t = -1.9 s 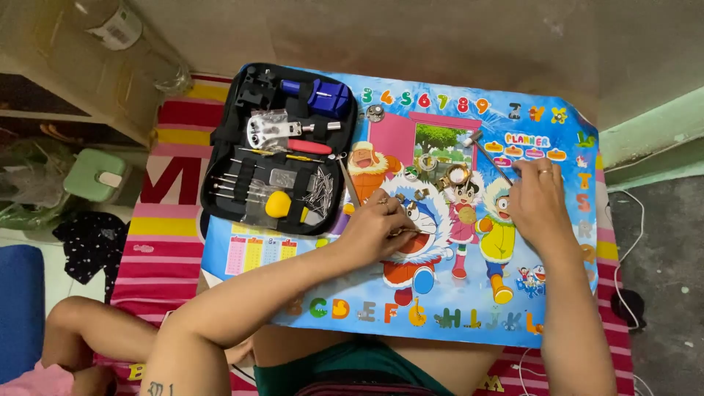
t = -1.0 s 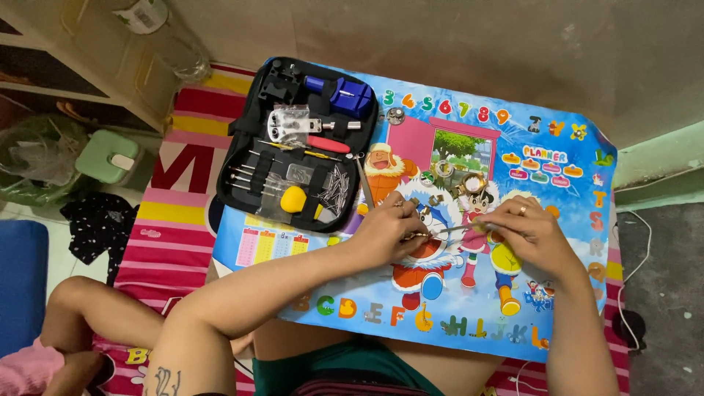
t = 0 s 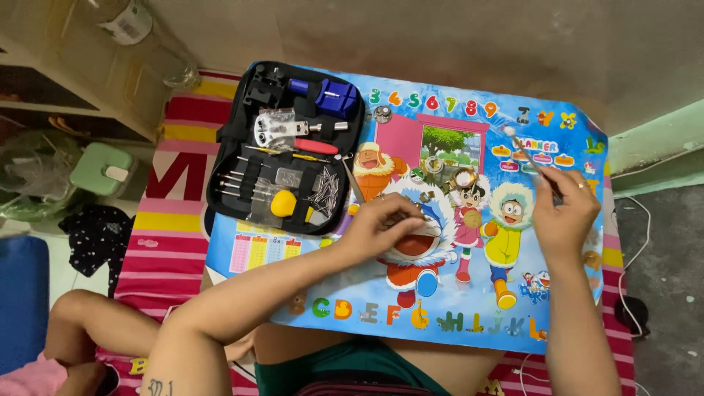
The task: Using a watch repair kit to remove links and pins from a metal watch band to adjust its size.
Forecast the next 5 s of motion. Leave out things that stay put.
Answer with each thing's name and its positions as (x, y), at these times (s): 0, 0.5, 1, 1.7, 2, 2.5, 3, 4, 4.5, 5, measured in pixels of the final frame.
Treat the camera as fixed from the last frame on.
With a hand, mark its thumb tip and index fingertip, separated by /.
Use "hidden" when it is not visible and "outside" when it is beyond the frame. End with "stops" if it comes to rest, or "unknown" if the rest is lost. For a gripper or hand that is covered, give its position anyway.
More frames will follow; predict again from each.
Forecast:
small watchmaker's hammer: (535, 165) (519, 172) (522, 177) stops
gold metal watch band: (403, 222) (409, 220) (414, 242) (410, 247) (410, 248) (407, 227) stops
left hand: (418, 224)/(420, 220) (408, 207)/(417, 211) (427, 250)/(430, 246) (420, 258)/(422, 253) (419, 255)/(422, 250) (413, 229)/(415, 225) (422, 231)/(425, 226) stops
right hand: (540, 181)/(541, 167) (531, 187)/(531, 177) (503, 184)/(504, 179) (407, 204)/(402, 190) (411, 204)/(413, 205) (430, 232)/(420, 227) (438, 226)/(431, 224) (435, 226)/(433, 215) stops

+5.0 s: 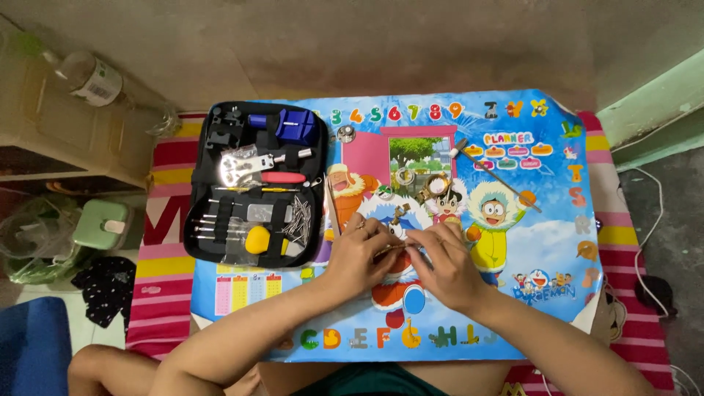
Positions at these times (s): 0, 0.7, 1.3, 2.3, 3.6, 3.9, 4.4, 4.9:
right hand: (411, 245)/(403, 233) (408, 251)/(399, 243) (456, 216)/(451, 216) (438, 219)/(437, 227) (409, 249)/(405, 248) (418, 238)/(406, 232) (421, 242)/(408, 242) (414, 247)/(403, 249)

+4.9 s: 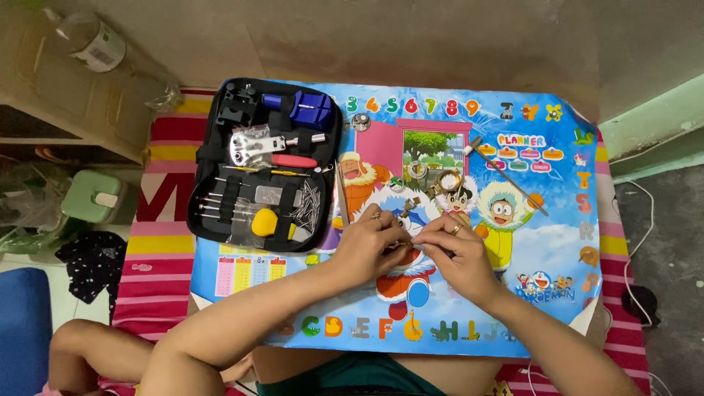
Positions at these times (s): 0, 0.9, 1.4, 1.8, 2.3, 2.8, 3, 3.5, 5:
small watchmaker's hammer: (508, 179) (508, 179) (508, 179) (508, 179) (505, 178) (467, 222) (452, 244) (462, 239) (458, 240)
right hand: (423, 242)/(413, 243) (419, 244)/(406, 240) (414, 244)/(405, 236) (423, 235)/(416, 229) (512, 194)/(509, 169) (473, 223)/(463, 216) (462, 238)/(453, 236) (472, 234)/(462, 232) (468, 235)/(460, 233)

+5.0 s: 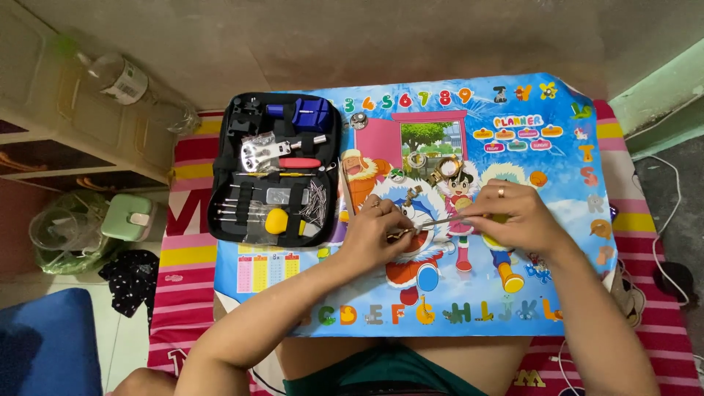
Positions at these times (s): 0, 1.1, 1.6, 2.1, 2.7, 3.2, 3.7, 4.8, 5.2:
small watchmaker's hammer: (453, 219) (452, 221) (451, 221) (450, 219) (518, 156) (509, 175) stops
gold metal watch band: (403, 232) (399, 232) (398, 234) (398, 232) (412, 249) (417, 248) (411, 233) (426, 217) (429, 215)
left hand: (410, 233)/(409, 228) (404, 233)/(405, 227) (402, 236)/(405, 230) (403, 235)/(404, 230) (412, 244)/(403, 256) (419, 247)/(414, 247) (411, 244)/(410, 223) (405, 230)/(406, 215) (405, 225)/(405, 215)
right hand: (468, 217)/(460, 215) (470, 220)/(464, 218) (470, 227)/(463, 216) (469, 225)/(463, 215) (526, 172)/(527, 161) (408, 259)/(406, 249) (428, 234)/(427, 239) (457, 213)/(455, 212) (459, 212)/(458, 212)

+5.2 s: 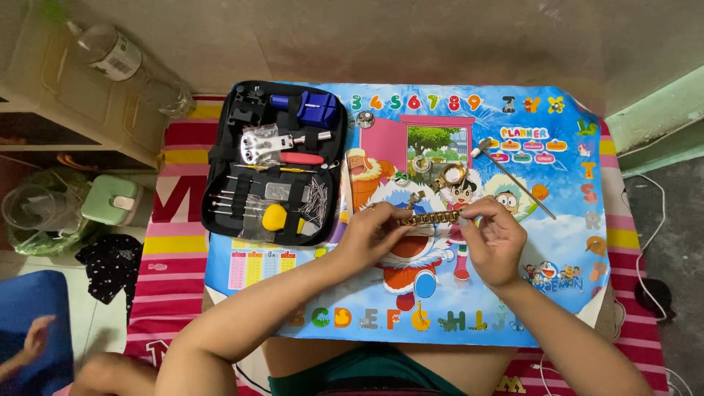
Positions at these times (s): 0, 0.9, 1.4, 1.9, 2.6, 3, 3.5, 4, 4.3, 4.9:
gold metal watch band: (432, 219) (424, 220) (421, 235) (420, 251) (420, 249) (418, 246) (418, 236) (424, 245) stops
left hand: (408, 227)/(409, 217) (408, 223)/(412, 211) (408, 237)/(419, 219) (409, 246)/(423, 230) (405, 243)/(420, 230) (404, 241)/(419, 227) (404, 229)/(413, 211) (410, 247)/(411, 244) stops
right hand: (463, 217)/(462, 218) (449, 225)/(445, 217) (427, 250)/(423, 236) (419, 267)/(424, 272) (428, 271)/(430, 244) (423, 271)/(427, 237) (425, 254)/(434, 227) (514, 183)/(511, 179) (471, 209)/(465, 206) (471, 188)/(475, 191)

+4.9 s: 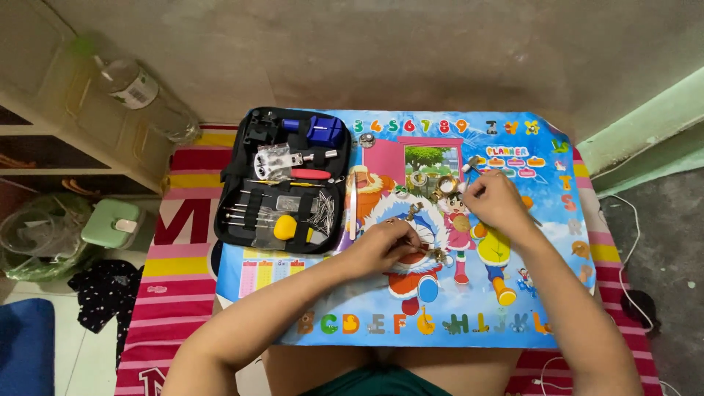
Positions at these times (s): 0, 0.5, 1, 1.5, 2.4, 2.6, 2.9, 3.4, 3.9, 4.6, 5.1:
gold metal watch band: (430, 253) (431, 252) (432, 246) (431, 244) (426, 241) (426, 241) (425, 241) (418, 236) (416, 230) (408, 228) (413, 234)
left hand: (413, 248)/(415, 248) (413, 248)/(414, 246) (413, 241)/(411, 236) (414, 244)/(412, 230) (417, 241)/(406, 232) (418, 242)/(406, 232) (416, 243)/(405, 233) (414, 243)/(402, 236) (417, 235)/(403, 225) (406, 224)/(390, 214) (406, 230)/(399, 218)
right hand: (466, 199)/(469, 202) (481, 194)/(479, 174) (434, 234)/(430, 227) (436, 233)/(434, 232) (436, 233)/(435, 233) (437, 234)/(436, 233) (436, 234)/(435, 233) (429, 235)/(431, 238) (435, 225)/(435, 226) (436, 228)/(428, 230) (415, 243)/(414, 242)

